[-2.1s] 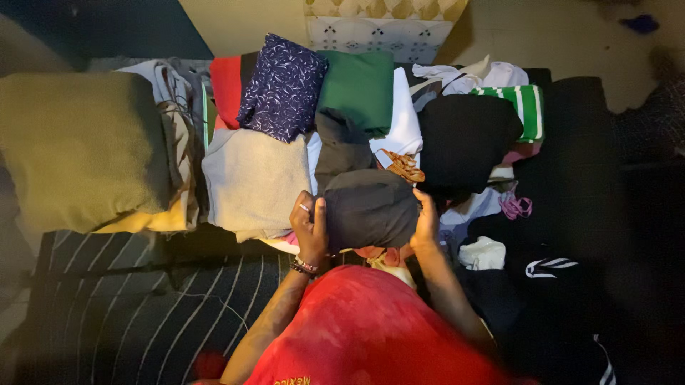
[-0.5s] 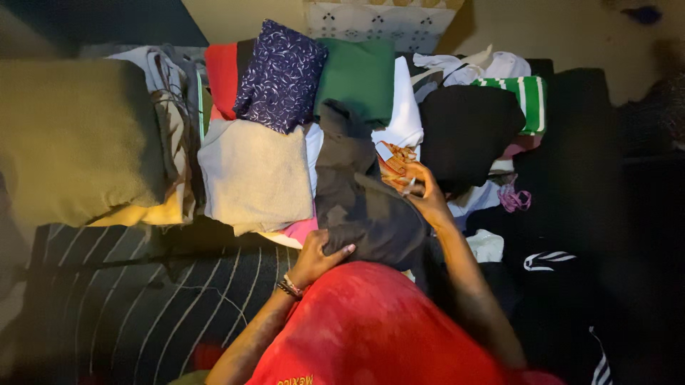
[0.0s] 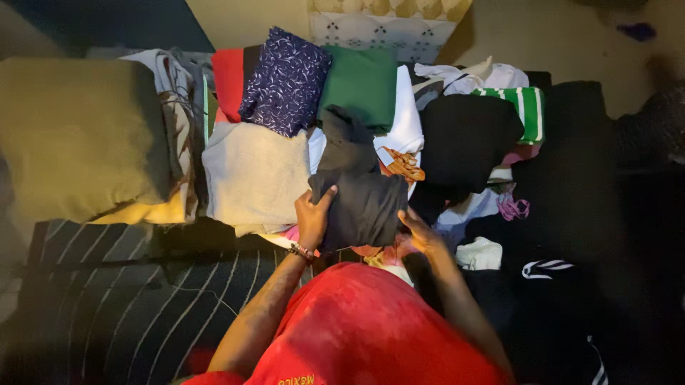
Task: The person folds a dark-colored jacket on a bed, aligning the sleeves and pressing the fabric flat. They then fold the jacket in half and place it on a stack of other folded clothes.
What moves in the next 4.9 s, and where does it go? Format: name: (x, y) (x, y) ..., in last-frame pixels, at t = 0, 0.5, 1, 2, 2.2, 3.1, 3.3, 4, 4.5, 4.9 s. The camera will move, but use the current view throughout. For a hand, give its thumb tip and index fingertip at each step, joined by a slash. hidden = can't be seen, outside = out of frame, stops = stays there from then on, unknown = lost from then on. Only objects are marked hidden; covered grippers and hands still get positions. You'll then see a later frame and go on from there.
dark gray zip-up jacket: (360, 203) (358, 180) (348, 167) (349, 173) (350, 183) (345, 185) (346, 188) (353, 192) (361, 191) (346, 163)
left hand: (333, 187)/(328, 196) (335, 165)/(325, 156) (328, 172)/(302, 163) (325, 154)/(305, 149) (327, 162)/(297, 144) (343, 174)/(339, 146) (343, 171)/(339, 144) (378, 152)/(350, 137) (362, 137)/(336, 142) (291, 140)/(284, 145)
right hand: (406, 210)/(388, 201) (395, 166)/(392, 165) (383, 152)/(396, 138) (384, 157)/(389, 148) (380, 167)/(387, 162) (359, 192)/(379, 168) (378, 214)/(392, 197) (376, 232)/(372, 224) (397, 224)/(395, 212) (406, 173)/(412, 163)

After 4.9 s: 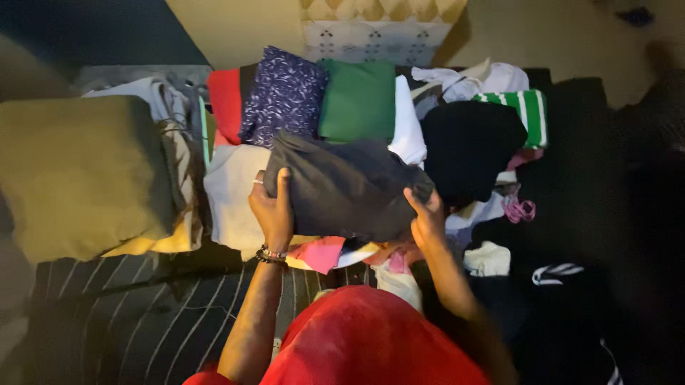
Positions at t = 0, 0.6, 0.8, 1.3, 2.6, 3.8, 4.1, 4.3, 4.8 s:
dark gray zip-up jacket: (345, 188) (319, 185) (313, 186) (313, 191) (307, 156) (354, 171) (342, 162) (339, 161) (338, 154)
left hand: (286, 171)/(280, 175) (267, 178)/(246, 157) (268, 166)/(243, 143) (293, 200)/(273, 188) (198, 185)/(211, 173) (240, 193)/(229, 192) (231, 232)/(233, 232) (233, 231)/(231, 244) (252, 212)/(246, 197)
right hand: (407, 193)/(413, 182) (363, 168)/(377, 149) (336, 177)/(339, 151) (330, 215)/(325, 152) (370, 177)/(373, 150) (311, 148)/(296, 131) (322, 33)/(329, 28) (306, 60)/(306, 49) (303, 115)/(292, 102)

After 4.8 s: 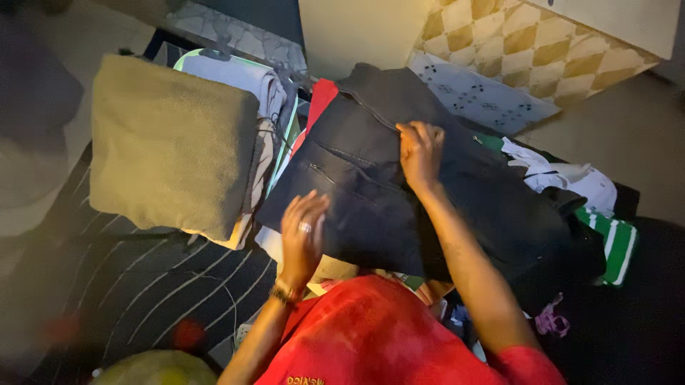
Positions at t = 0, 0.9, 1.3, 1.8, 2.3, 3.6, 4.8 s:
left hand: (325, 214)/(329, 200) (324, 176)/(314, 165) (308, 170)/(305, 164) (308, 180)/(303, 178) (313, 184)/(309, 180) (329, 180)/(324, 176) (333, 180)/(328, 179)
right hand: (403, 138)/(400, 123) (353, 153)/(334, 144) (340, 150)/(328, 143) (346, 144)/(326, 134) (336, 146)/(335, 134) (335, 170)/(334, 161) (334, 166)/(332, 154)

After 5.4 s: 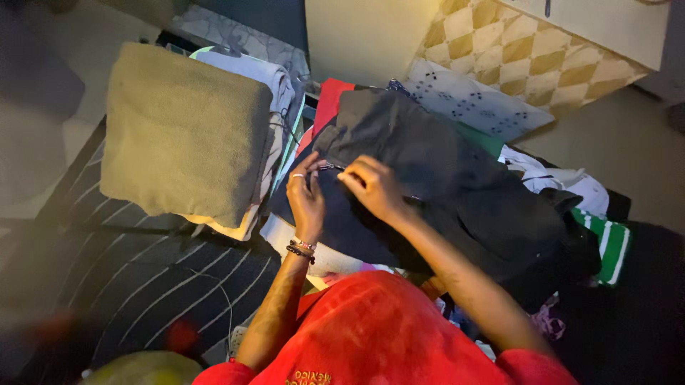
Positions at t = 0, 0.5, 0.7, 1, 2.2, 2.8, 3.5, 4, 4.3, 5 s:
left hand: (314, 170)/(313, 152) (321, 168)/(309, 153) (334, 160)/(321, 160) (320, 155)/(314, 162) (416, 192)/(415, 157) (449, 242)/(471, 214) (432, 227)/(450, 198) stops
right hand: (340, 174)/(347, 168) (337, 167)/(338, 168) (337, 171)/(342, 171) (358, 175)/(364, 177) (476, 232)/(474, 234) (459, 237)/(463, 238) (474, 240)/(493, 239) (542, 254)/(564, 268) (548, 257)/(579, 268) (443, 239)/(447, 227)

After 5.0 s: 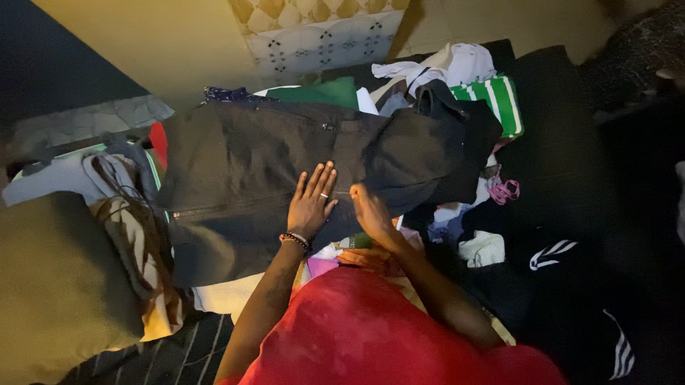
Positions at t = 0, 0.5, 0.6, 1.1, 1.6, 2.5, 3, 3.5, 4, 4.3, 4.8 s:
left hand: (338, 202)/(334, 170) (339, 202)/(333, 168) (338, 202)/(331, 169) (371, 211)/(364, 173) (377, 195)/(364, 185) (376, 203)/(376, 181) (312, 191)/(299, 155) (280, 212)/(269, 186) (254, 225)/(228, 199) stops
right hand: (357, 203)/(354, 191) (420, 187)/(418, 183) (454, 182)/(450, 179) (427, 187)/(424, 178) (430, 168)/(429, 161) (454, 153)/(489, 142) (489, 201)/(488, 198) (442, 174)/(482, 163) (451, 159)/(493, 153) (502, 161)/(528, 178) (504, 164)/(515, 147)

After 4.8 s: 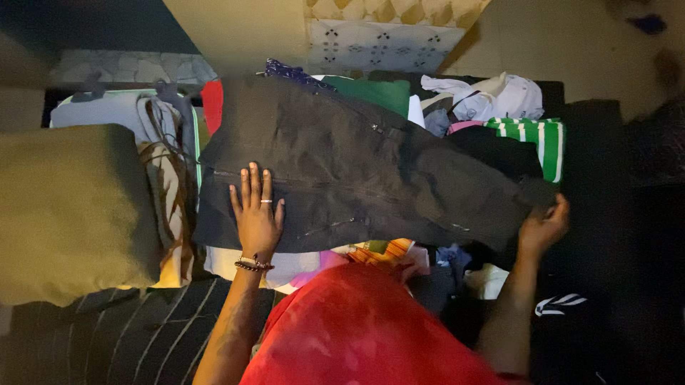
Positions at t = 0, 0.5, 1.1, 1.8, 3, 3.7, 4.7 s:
dark gray zip-up jacket: (359, 176) (365, 180) (366, 179) (366, 185) (362, 185) (361, 166) (353, 164)
right hand: (541, 206)/(557, 191) (503, 184)/(548, 177) (366, 248)/(363, 218) (384, 252)/(373, 233) (302, 269)/(278, 234) (444, 213)/(439, 206) (418, 234)/(421, 226)

